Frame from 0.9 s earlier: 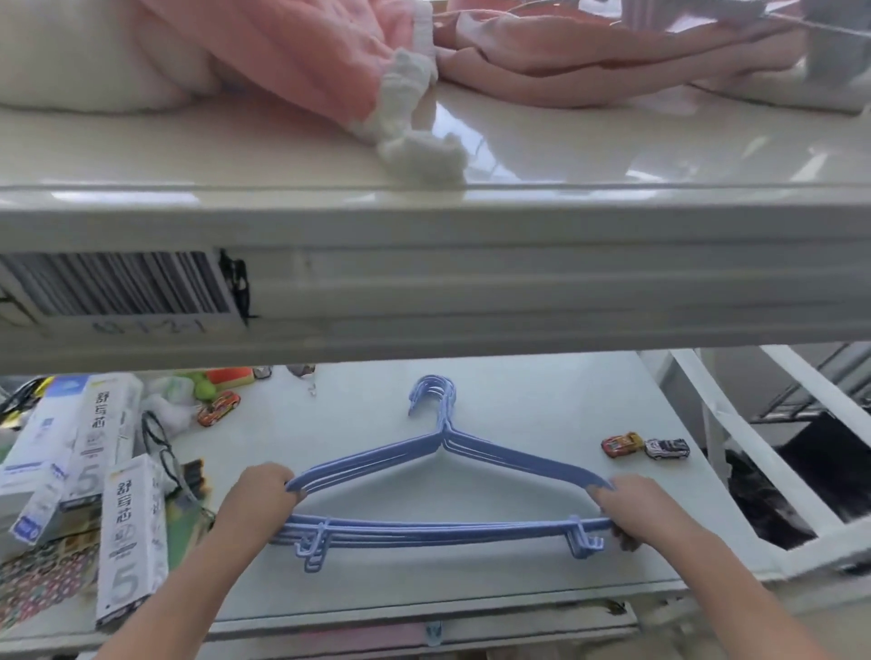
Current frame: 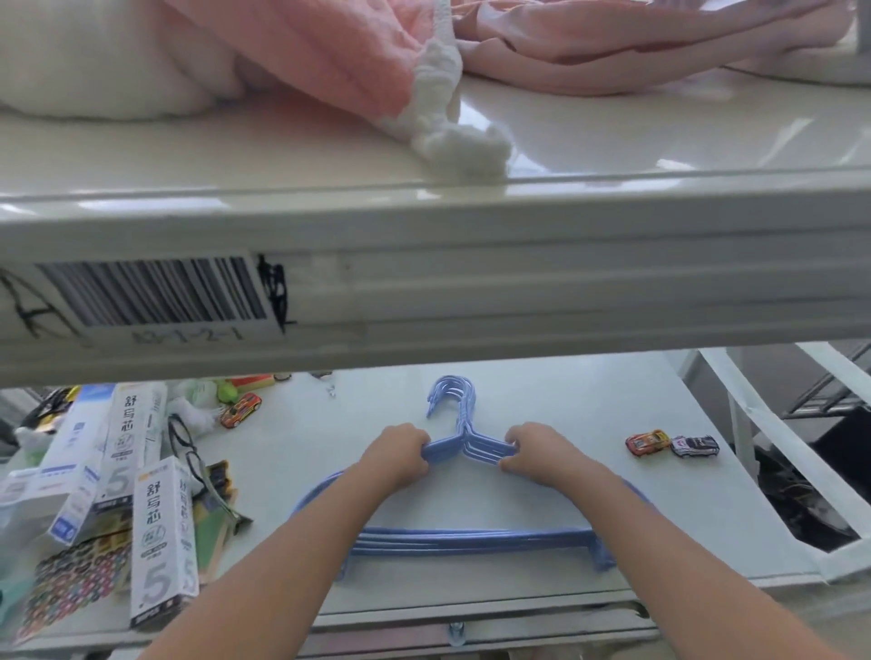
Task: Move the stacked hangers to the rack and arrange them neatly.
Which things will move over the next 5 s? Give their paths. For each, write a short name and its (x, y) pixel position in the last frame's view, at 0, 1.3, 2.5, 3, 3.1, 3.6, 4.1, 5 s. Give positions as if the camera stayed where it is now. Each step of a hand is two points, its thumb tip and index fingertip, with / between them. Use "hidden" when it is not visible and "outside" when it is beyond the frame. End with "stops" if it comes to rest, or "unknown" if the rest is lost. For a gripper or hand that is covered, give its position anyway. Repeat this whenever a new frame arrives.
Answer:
left hand: (418, 461)/(417, 458) (440, 390)/(433, 392) (435, 404)/(428, 408) (448, 389)/(460, 378) (448, 389)/(470, 388) (453, 390)/(460, 395) (445, 400)/(456, 398) (305, 521)/(300, 524)
right hand: (503, 462)/(511, 457) (614, 501)/(622, 490) (635, 502)/(624, 504) (634, 501)/(627, 504) (636, 501)/(627, 503) (641, 499)/(630, 495) (640, 502)/(629, 499) (608, 495)/(629, 504)

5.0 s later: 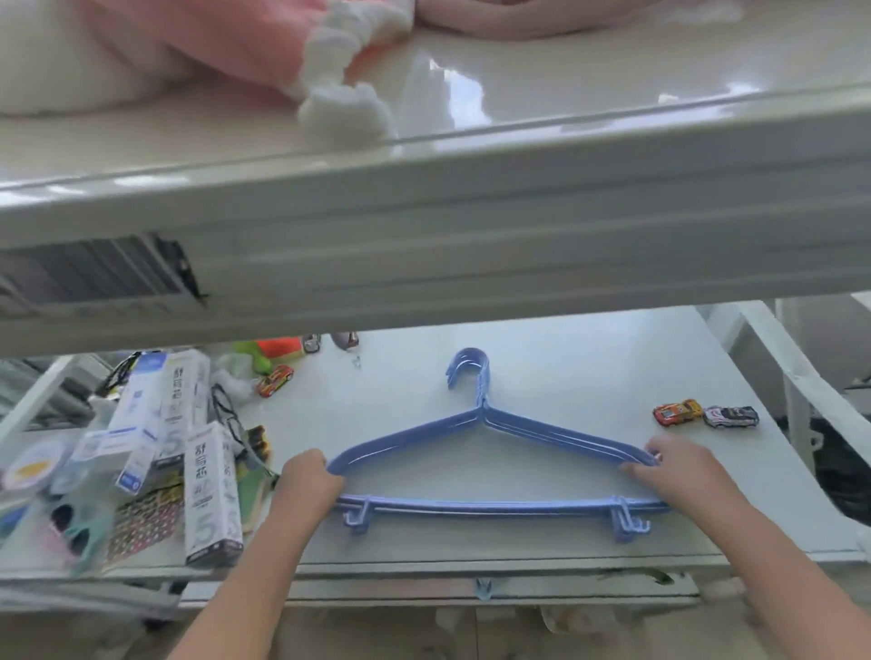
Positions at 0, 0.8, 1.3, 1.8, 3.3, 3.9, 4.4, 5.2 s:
left hand: (331, 482)/(326, 484) (357, 467)/(341, 441) (415, 504)/(416, 507) (443, 509)/(446, 504) (432, 508)/(432, 508) (326, 443)/(342, 438) (337, 452)/(353, 445) (329, 466)/(348, 454)
right hand: (627, 465)/(649, 475) (622, 451)/(635, 434) (541, 506)/(548, 500) (513, 501)/(522, 499) (522, 505)/(534, 503) (649, 436)/(630, 432) (656, 445)/(628, 440) (666, 445)/(641, 434)

